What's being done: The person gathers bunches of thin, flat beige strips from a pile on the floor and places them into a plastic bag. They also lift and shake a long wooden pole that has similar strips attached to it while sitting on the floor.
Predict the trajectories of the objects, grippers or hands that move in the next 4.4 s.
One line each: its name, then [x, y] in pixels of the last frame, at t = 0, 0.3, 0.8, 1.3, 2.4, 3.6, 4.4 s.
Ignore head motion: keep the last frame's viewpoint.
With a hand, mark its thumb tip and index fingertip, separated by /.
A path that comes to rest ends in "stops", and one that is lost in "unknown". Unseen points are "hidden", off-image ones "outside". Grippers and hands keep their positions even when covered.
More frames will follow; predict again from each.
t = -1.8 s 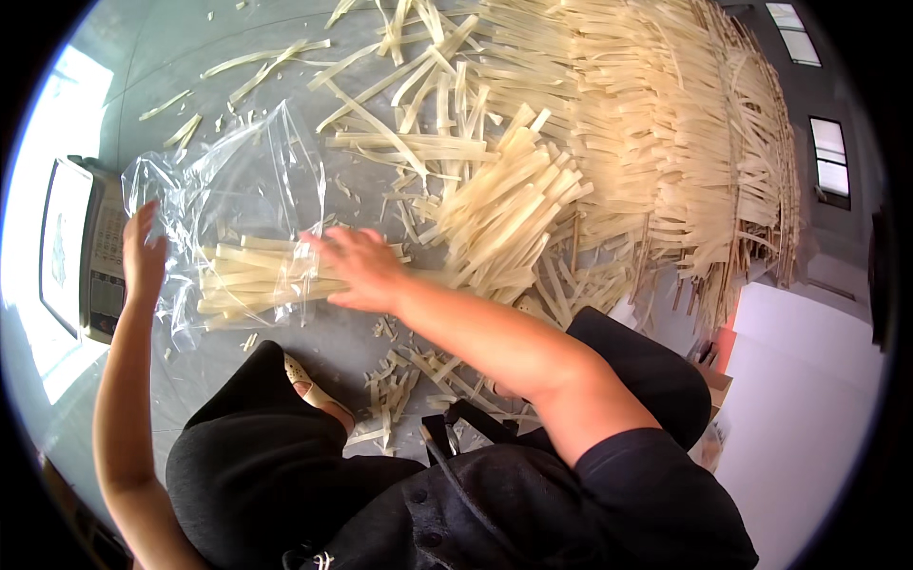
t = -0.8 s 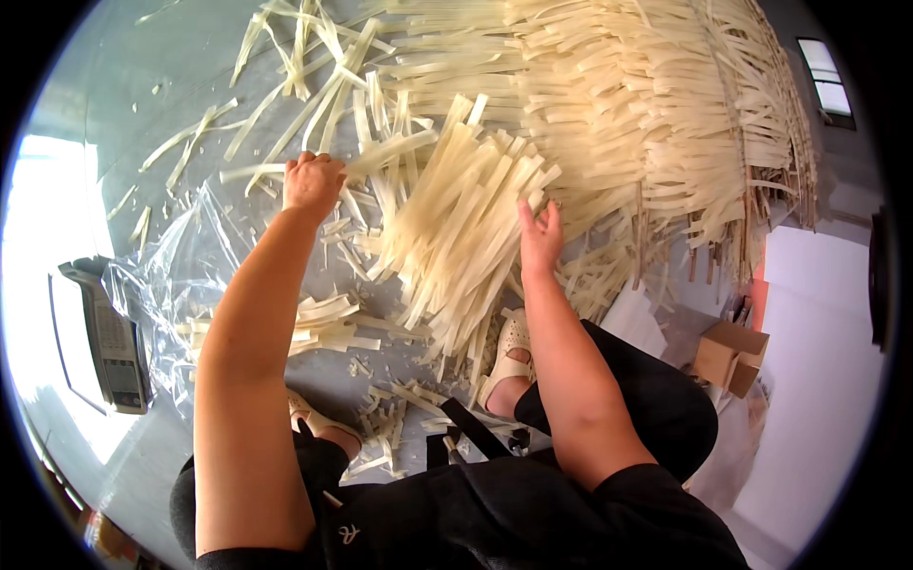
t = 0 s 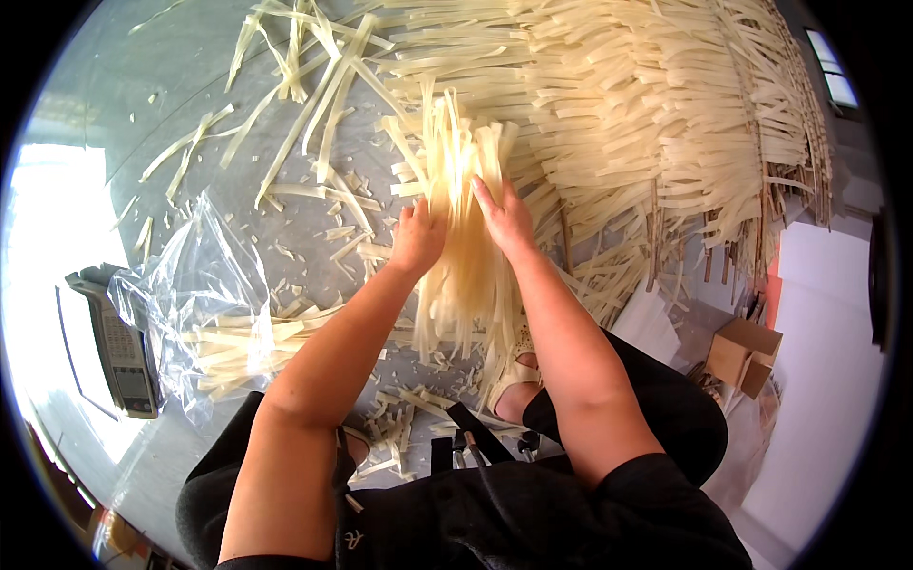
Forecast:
clear plastic bag: [200, 302] [200, 302] [200, 302] [200, 302] [159, 338] [191, 360] [199, 359]
thick bunch of beige strips: [459, 221] [452, 219] [427, 214] [396, 218] [268, 292] [257, 367] [253, 365]
a few long beige strips: hidden hidden hidden hidden hidden [307, 266] [341, 237]
left hand: [439, 219]/[426, 199] [450, 249]/[422, 219] [413, 232]/[385, 205] [325, 306]/[340, 290] [203, 349]/[205, 328] [226, 348]/[219, 331] [240, 350]/[242, 345]
right hand: [476, 181]/[505, 173] [428, 224]/[498, 174] [407, 211]/[469, 160] [391, 242]/[402, 173] [302, 310]/[255, 255] [272, 377]/[246, 335] [316, 226]/[318, 202]

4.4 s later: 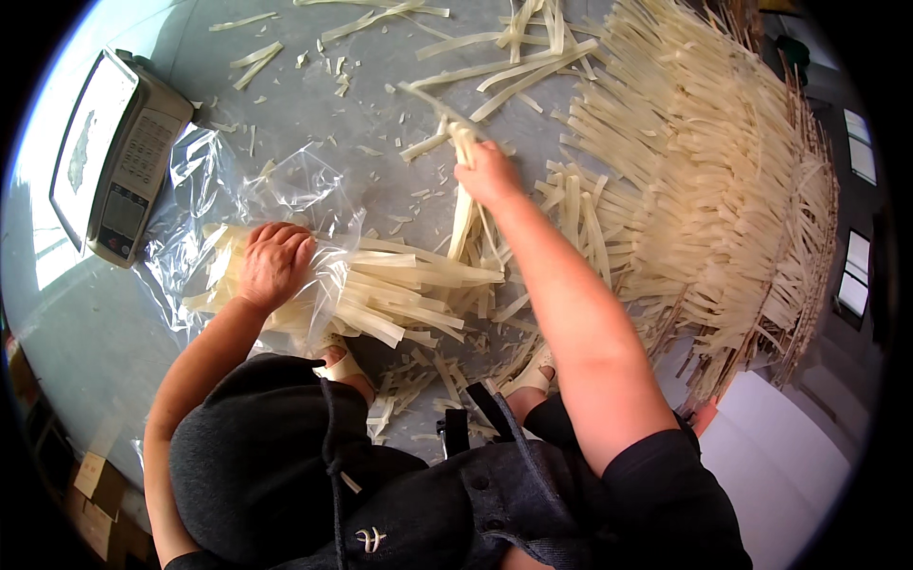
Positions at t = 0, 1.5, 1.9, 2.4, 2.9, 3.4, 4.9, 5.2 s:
clear plastic bag: [250, 228] [229, 222] stops
a few long beige strips: [468, 192] [366, 208] [370, 224] [417, 274] [365, 269] [349, 272] [342, 257] [338, 251]
handful of beige strips: hidden [490, 204] [490, 204] [490, 204] [490, 204] [459, 166] [541, 201] [442, 162]
left hand: [309, 243]/[308, 238] [349, 176]/[369, 167] [362, 191]/[375, 174] [388, 235]/[414, 247] [349, 207]/[366, 217] [326, 211]/[343, 217] [342, 225]/[336, 216] [344, 225]/[337, 214]
right hand: [449, 169]/[460, 149] [383, 222]/[390, 203] [382, 231]/[393, 218] [385, 172]/[395, 174] [503, 156]/[530, 149] [438, 141]/[485, 108] [517, 199]/[538, 185] [433, 171]/[454, 154]

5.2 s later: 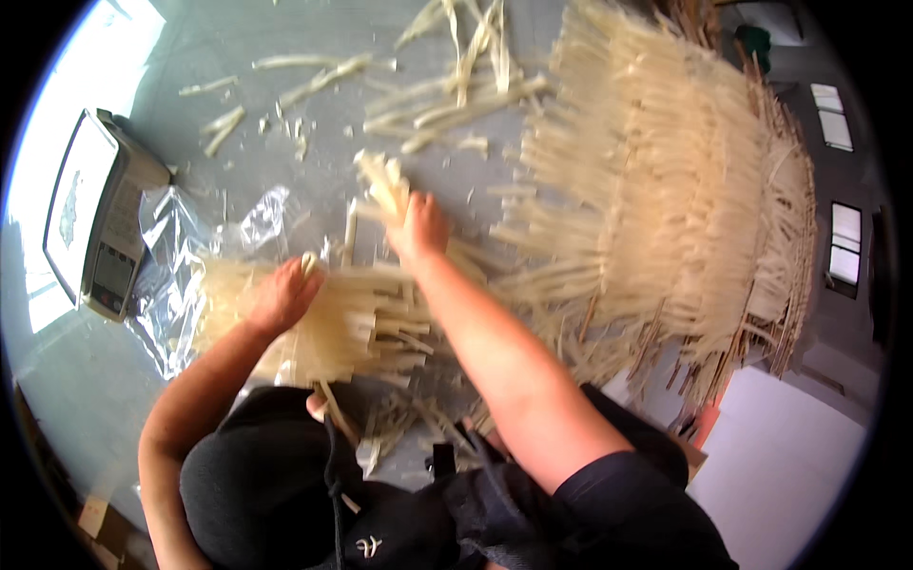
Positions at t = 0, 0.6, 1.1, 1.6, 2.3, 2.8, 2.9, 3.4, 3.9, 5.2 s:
clear plastic bag: [207, 271] [207, 271] [207, 271] [207, 271] [212, 280] [245, 275] [254, 270] [258, 281] [269, 292] [269, 270]
a few long beige strips: [314, 306] [294, 280] hidden hidden hidden hidden hidden hidden hidden hidden
handful of beige strips: [407, 214] [303, 241] [304, 282] [400, 243] [320, 289] [281, 266] [281, 268] [287, 279] [310, 266] hidden
loose bunch of long beige strips: [459, 85] [459, 85] [459, 85] [459, 85] [459, 85] [459, 85] [459, 85] [459, 85] [459, 85] [390, 80]
left hand: [319, 280]/[312, 270] [244, 211]/[312, 189] [281, 226]/[299, 226] [329, 321]/[303, 269] [251, 349]/[259, 346] [163, 266]/[156, 254] [159, 288]/[152, 285] [188, 250]/[173, 232] [204, 265]/[201, 244] [312, 88]/[307, 65]
right hand: [400, 223]/[418, 204] [312, 249]/[328, 198] [311, 313]/[328, 231] [406, 263]/[389, 225] [323, 308]/[301, 267] [277, 298]/[257, 235] [278, 308]/[262, 234] [257, 305]/[254, 228] [327, 281]/[316, 231] [408, 133]/[422, 88]

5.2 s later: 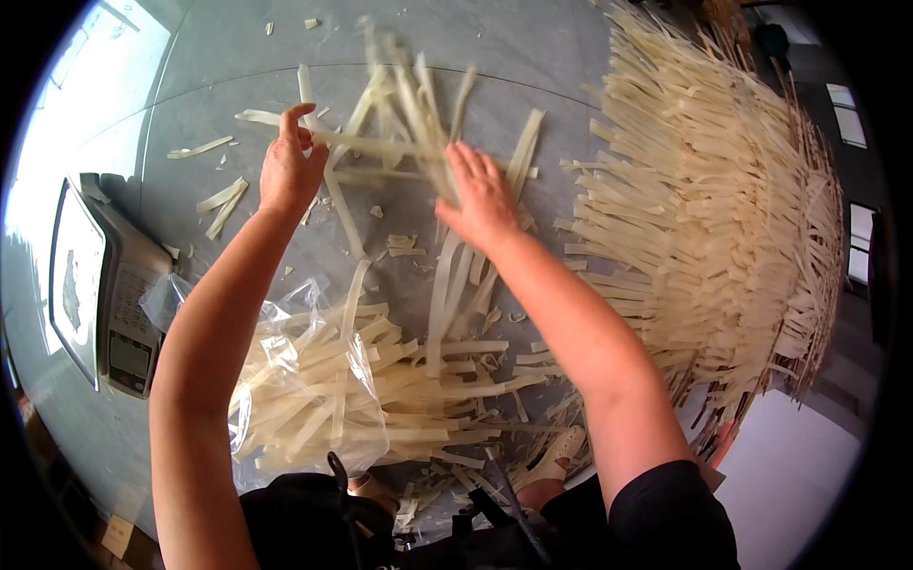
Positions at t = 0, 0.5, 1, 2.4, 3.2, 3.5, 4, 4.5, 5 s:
loose bunch of long beige strips: [421, 142] [412, 169] [401, 165] [285, 187] outside outside outside outside outside
left hand: [322, 148]/[313, 116] [293, 137]/[267, 126] [327, 117]/[327, 117] [263, 115]/[283, 120] [445, 562]/[426, 486] outside/[712, 568] outside/[603, 552] outside outside/[630, 560]
right hand: [442, 200]/[457, 143] [506, 204]/[536, 190] [503, 199]/[516, 177] [516, 256]/[555, 225] [610, 304]/[626, 267] outside/[753, 549] outside/[606, 565] outside/[737, 568] [742, 556]/[744, 538]

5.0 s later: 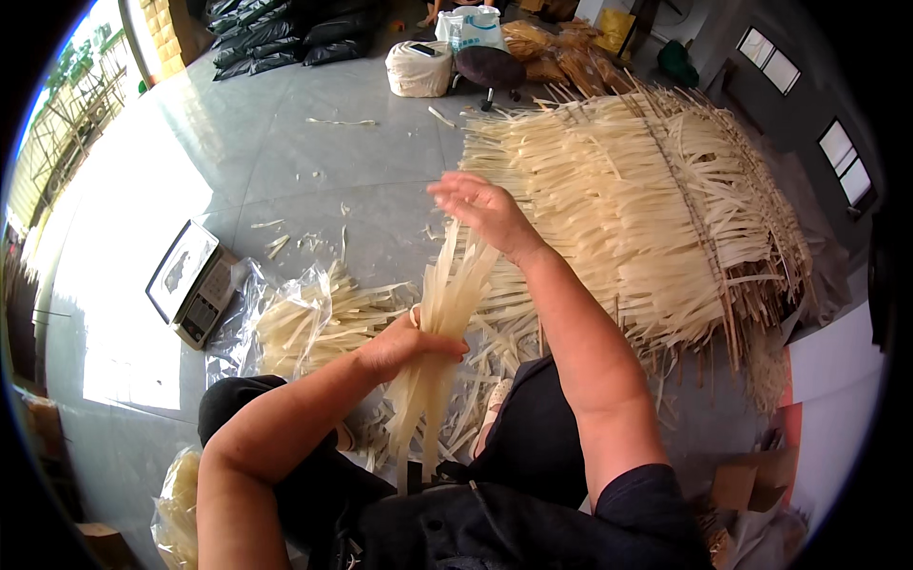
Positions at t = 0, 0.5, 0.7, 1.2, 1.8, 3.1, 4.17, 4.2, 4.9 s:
clear plastic bag: [274, 321] [274, 321] [274, 321] [261, 325] [252, 313] [278, 325] [267, 312] stops
loose bunch of long beige strips: [432, 339] [402, 312] [365, 270] [383, 303] [328, 330] [319, 330] hidden hidden hidden
left hand: [457, 348]/[458, 334] [415, 299]/[416, 292] [354, 215]/[360, 216] [319, 353]/[307, 345] [239, 332]/[247, 330] [306, 389]/[298, 396] [253, 361]/[257, 351] [244, 353]/[248, 343] [357, 360]/[359, 352]
right hand: [438, 203]/[432, 199] [405, 224]/[411, 194] [344, 290]/[359, 217] [378, 321]/[373, 291] [365, 337]/[330, 319] [338, 344]/[330, 299] [527, 313]/[528, 297] [556, 314]/[560, 299] [568, 329]/[574, 333]

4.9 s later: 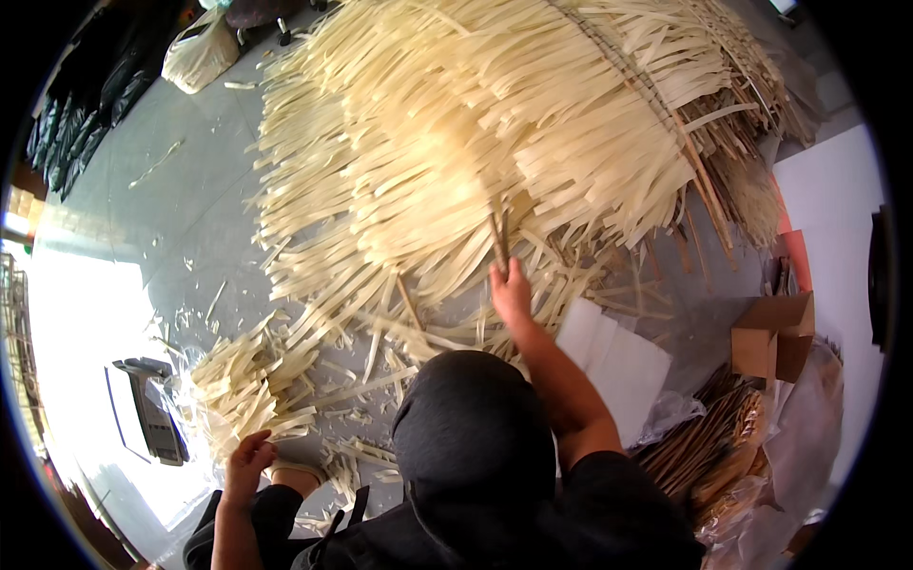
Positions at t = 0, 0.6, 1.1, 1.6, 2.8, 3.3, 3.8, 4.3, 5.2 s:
wooden pole with beige strips: [464, 128] [544, 138] [544, 138] [544, 138] hidden hidden hidden hidden hidden
paired wooden poles with beige strips: [635, 78] [635, 78] [635, 101] [578, 118] [523, 131] [494, 146] [481, 147] [438, 141] [364, 289]
left hand: [265, 449]/[265, 435] [277, 443]/[277, 432] [272, 450]/[271, 438] [300, 444]/[299, 430] [327, 440]/[325, 425] [345, 442]/[342, 425] [373, 430]/[372, 414] [348, 309]/[336, 265] [294, 305]/[301, 287]
right hand: [490, 265]/[502, 263] [690, 201]/[697, 201] [646, 229]/[677, 210] [598, 273]/[619, 248] [566, 286]/[598, 241] [503, 343]/[515, 343] [491, 348]/[494, 344] [576, 351]/[584, 335] [592, 343]/[597, 322]

